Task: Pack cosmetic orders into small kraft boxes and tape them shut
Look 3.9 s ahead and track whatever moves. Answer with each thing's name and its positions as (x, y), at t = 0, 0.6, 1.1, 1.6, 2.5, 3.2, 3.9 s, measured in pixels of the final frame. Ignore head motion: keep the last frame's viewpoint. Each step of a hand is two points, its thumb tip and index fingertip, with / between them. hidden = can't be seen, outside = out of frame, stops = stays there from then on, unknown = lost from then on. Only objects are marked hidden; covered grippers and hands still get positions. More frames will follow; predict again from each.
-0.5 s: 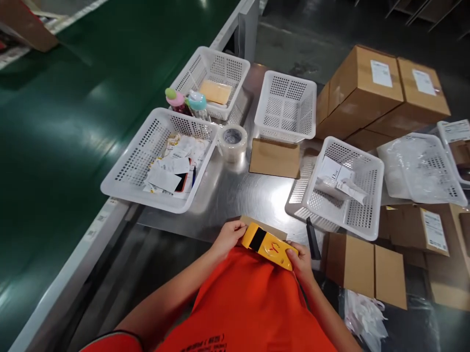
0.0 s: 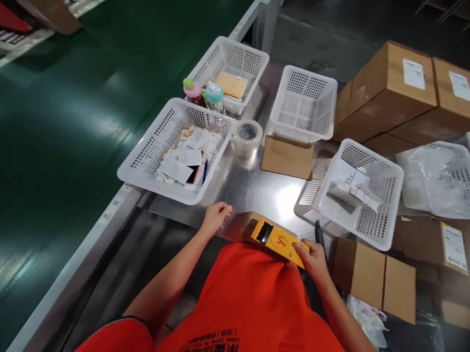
yellow tape dispenser: (278, 241) (273, 239) (272, 240) (275, 242) (295, 255) (298, 254) (431, 310)
small kraft box: (251, 227) (247, 229) (245, 228) (254, 228) (250, 230) (255, 238) (291, 244)
left hand: (231, 208)/(228, 214) (245, 218)/(245, 224) (238, 230)/(244, 217) (253, 249)/(261, 214) (265, 254)/(273, 226) (260, 255)/(272, 228) (287, 224)/(285, 226)
right hand: (293, 244)/(303, 258) (290, 242)/(301, 258) (290, 242)/(302, 257) (287, 242)/(297, 256) (304, 259)/(311, 266) (302, 251)/(308, 260) (435, 332)/(423, 327)

